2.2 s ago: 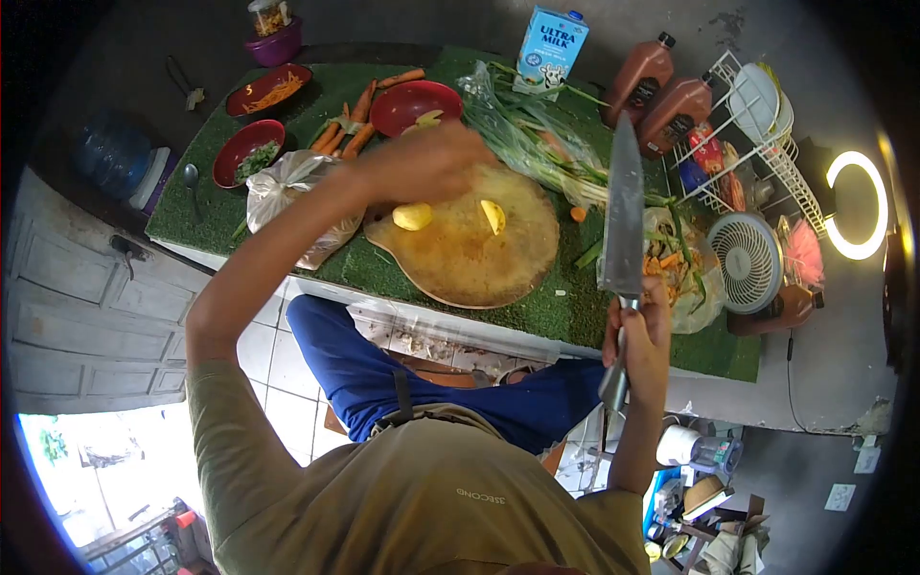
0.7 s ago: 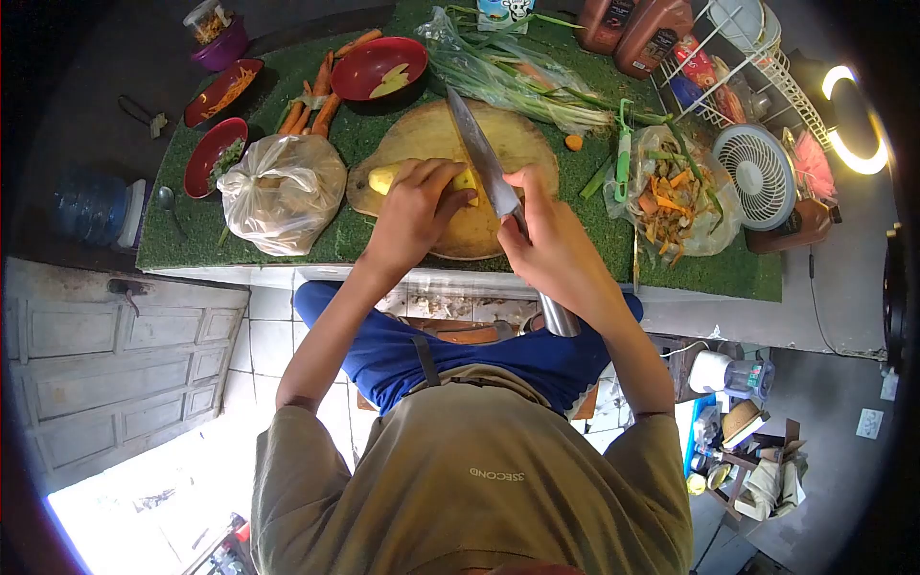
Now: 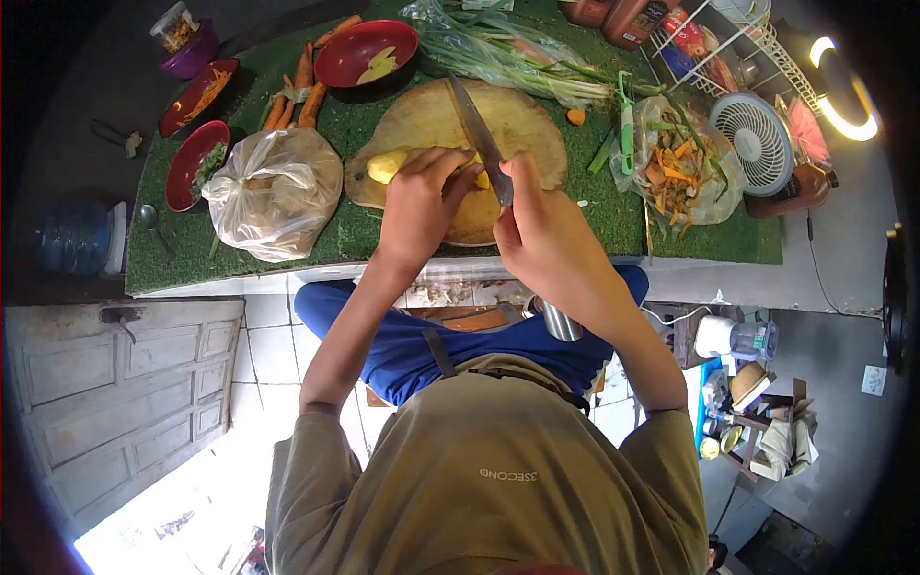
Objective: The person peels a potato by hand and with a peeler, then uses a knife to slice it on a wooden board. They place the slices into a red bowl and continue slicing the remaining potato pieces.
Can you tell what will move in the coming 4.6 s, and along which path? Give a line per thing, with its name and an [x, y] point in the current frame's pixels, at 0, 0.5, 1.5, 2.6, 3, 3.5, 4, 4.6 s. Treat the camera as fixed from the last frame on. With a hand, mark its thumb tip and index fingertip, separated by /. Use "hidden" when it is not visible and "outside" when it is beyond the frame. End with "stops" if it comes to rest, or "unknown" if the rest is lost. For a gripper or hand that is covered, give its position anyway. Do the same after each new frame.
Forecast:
large steel kitchen knife: [497, 178] [481, 160] [488, 168] [489, 168] [484, 168] [485, 162] [483, 166] [473, 145]
right hand: [502, 217]/[510, 171] [487, 207]/[493, 166] [487, 204]/[497, 162] [486, 200]/[497, 157] [480, 205]/[494, 161] [483, 193]/[496, 152] [481, 202]/[492, 161] [472, 181]/[485, 148]

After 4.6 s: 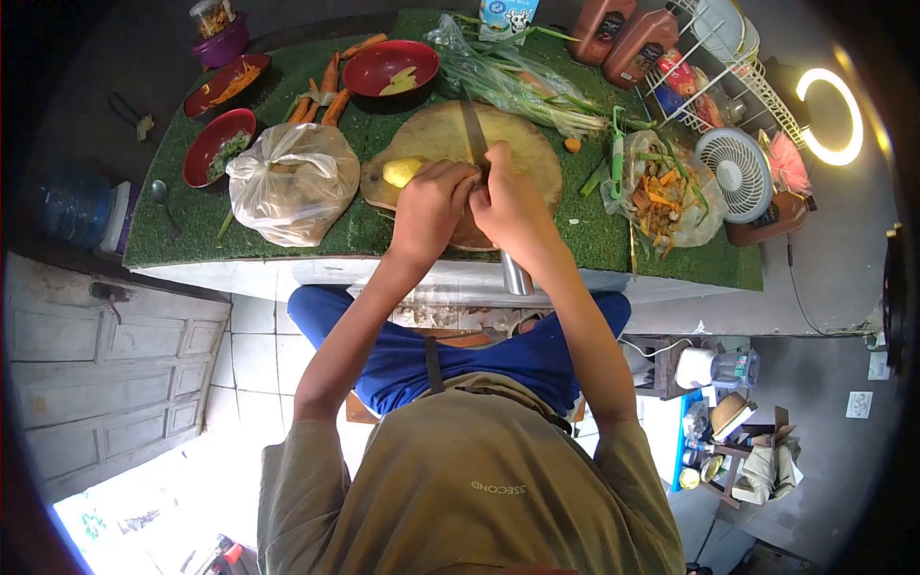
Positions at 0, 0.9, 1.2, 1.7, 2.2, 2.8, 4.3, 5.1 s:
large steel kitchen knife: [482, 158] [477, 165] [485, 160] [500, 171] [532, 179] [512, 150] [562, 172] [562, 170]
peeled potato wedge: hidden hidden [475, 184] [479, 179] [494, 176] [510, 176] hidden [398, 46]
left hand: [470, 181]/[469, 172] [472, 181]/[468, 173] [471, 180]/[468, 173] [478, 181]/[473, 158] [485, 181]/[472, 149] [468, 137]/[489, 142] [511, 258]/[510, 220] [375, 55]/[382, 46]
right hand: [478, 191]/[492, 162] [472, 198]/[486, 169] [481, 189]/[495, 157] [495, 191]/[513, 159] [532, 203]/[546, 171] [522, 170]/[523, 155] [560, 185]/[572, 176] [563, 187]/[575, 177]

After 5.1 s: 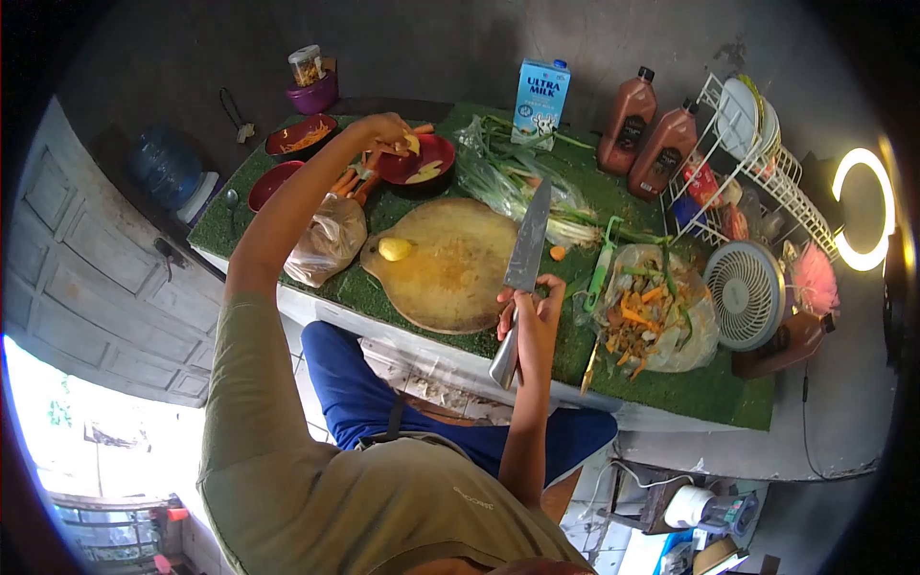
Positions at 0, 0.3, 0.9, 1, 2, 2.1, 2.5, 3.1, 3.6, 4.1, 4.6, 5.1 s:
large steel kitchen knife: [522, 273] [523, 272] [520, 272] [519, 272] [520, 274] [519, 275] [518, 272] [498, 286] [501, 289] [539, 294] stops
peeled potato wedge: [411, 144] [426, 152] [423, 166] stops
small potato slice: hidden hidden hidden hidden hidden [442, 251] [457, 260] [476, 276] [480, 280] [449, 238] [422, 203] [400, 174]
left hand: [407, 145]/[417, 138] [423, 145]/[420, 144] [440, 146]/[428, 143] [425, 154]/[421, 150] [453, 228]/[469, 205] [440, 236]/[455, 220] [451, 270]/[456, 250] [463, 282]/[477, 254] [474, 290]/[475, 267] [467, 273]/[465, 257] [427, 170]/[423, 149] [398, 265]/[423, 246]
right hand: [518, 289]/[535, 282] [518, 287]/[534, 281] [517, 288]/[533, 281] [517, 288]/[534, 281] [519, 286]/[534, 279] [517, 286]/[533, 279] [514, 286]/[532, 276] [487, 302]/[518, 279] [495, 301]/[521, 280] [527, 310]/[553, 292] [524, 313]/[552, 292] [520, 314]/[550, 290]

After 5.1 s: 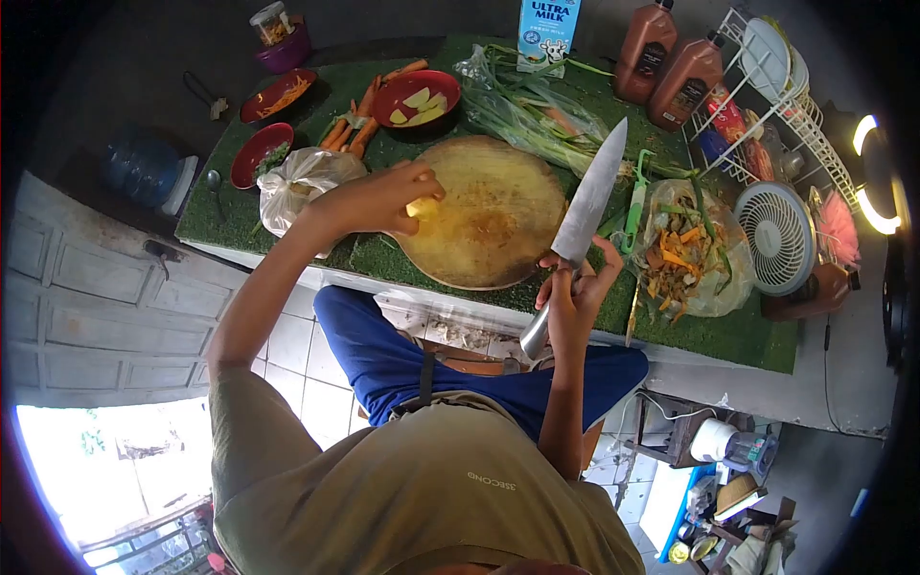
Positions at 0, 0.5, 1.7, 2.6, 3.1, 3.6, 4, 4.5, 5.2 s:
large steel kitchen knife: [572, 240] [512, 241] [469, 236] [484, 216] [534, 219] [538, 232] [486, 233] [465, 231] [455, 209]
peeled potato half: [420, 207] [469, 216] [462, 214] [461, 221] [481, 226] [473, 214] [455, 221] [446, 221] [441, 217]
left hand: [414, 220]/[440, 194] [461, 236]/[475, 197] [466, 227]/[459, 208] [464, 228]/[462, 207] [501, 203]/[504, 187] [472, 239]/[473, 198] [456, 235]/[454, 201] [455, 228]/[449, 210] [453, 230]/[445, 213]
right hand: [560, 263]/[590, 236] [510, 263]/[530, 225] [468, 265]/[479, 235] [476, 226]/[494, 200] [532, 238]/[553, 208] [533, 250]/[550, 222] [484, 251]/[501, 220] [468, 252]/[479, 220] [460, 249]/[467, 218]

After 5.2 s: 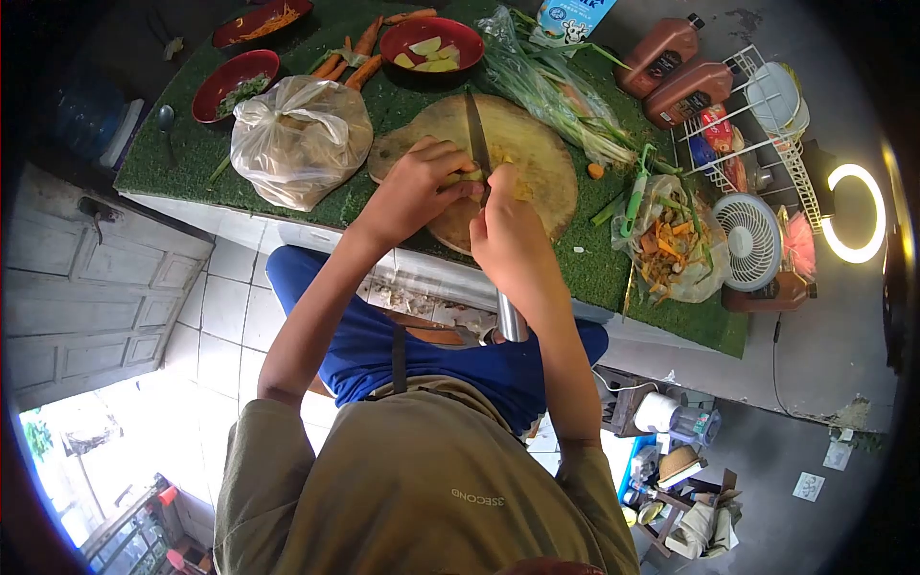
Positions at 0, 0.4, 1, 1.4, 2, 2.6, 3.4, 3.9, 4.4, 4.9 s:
large steel kitchen knife: [483, 170] [494, 190] [483, 167] [489, 184] [486, 187] [490, 170] [475, 164] [484, 184] [475, 163] [482, 183]
peeled potato half: [466, 175] [468, 182] [465, 178] [472, 182] [470, 180] [468, 186] [468, 185] [467, 184] [454, 198] [466, 186]
right hand: [482, 214]/[495, 181] [492, 221]/[506, 185] [479, 201]/[496, 170] [487, 214]/[506, 185] [483, 220]/[497, 190] [487, 196]/[505, 166] [471, 209]/[486, 179] [482, 214]/[502, 181] [474, 198]/[487, 169] [478, 209]/[496, 179]

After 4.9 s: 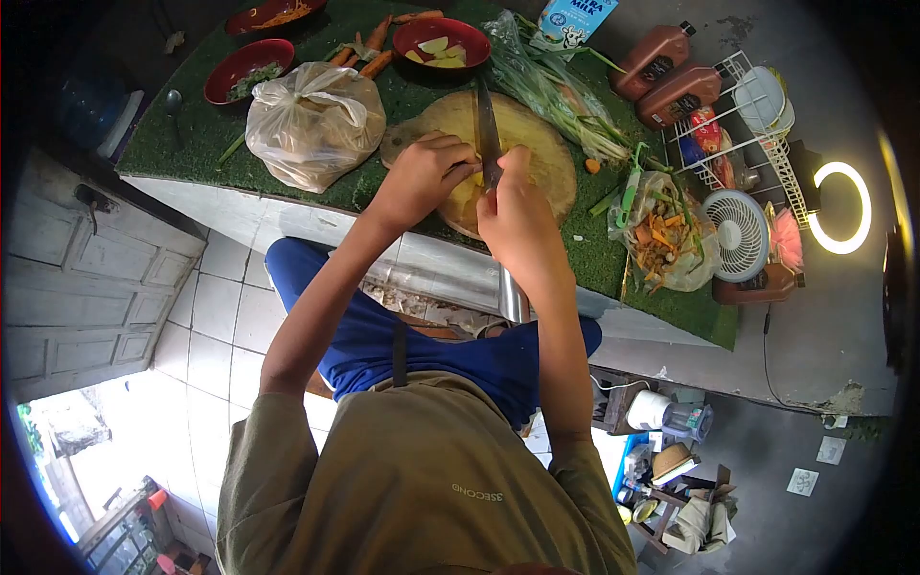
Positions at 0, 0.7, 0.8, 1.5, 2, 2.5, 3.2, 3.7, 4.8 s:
large steel kitchen knife: [492, 170] [496, 165] [501, 168] [558, 159] [570, 175] [547, 163] [571, 169] [552, 133] [559, 150]
peeled potato half: [476, 172] [476, 170] [475, 171] [475, 138] [511, 153] [516, 154] [503, 171] [500, 169] [529, 172]
left hand: [474, 170]/[471, 163] [471, 170]/[468, 162] [469, 167]/[465, 160] [466, 111]/[483, 115] [518, 120]/[529, 133] [528, 109]/[538, 113] [495, 163]/[500, 133] [471, 162]/[494, 128] [512, 196]/[526, 157]
right hand: [488, 194]/[505, 166] [492, 182]/[510, 159] [496, 186]/[515, 162] [557, 168]/[570, 151] [571, 190]/[581, 173] [549, 177]/[555, 153] [576, 179]/[583, 165] [520, 145]/[565, 122] [544, 159]/[570, 141]

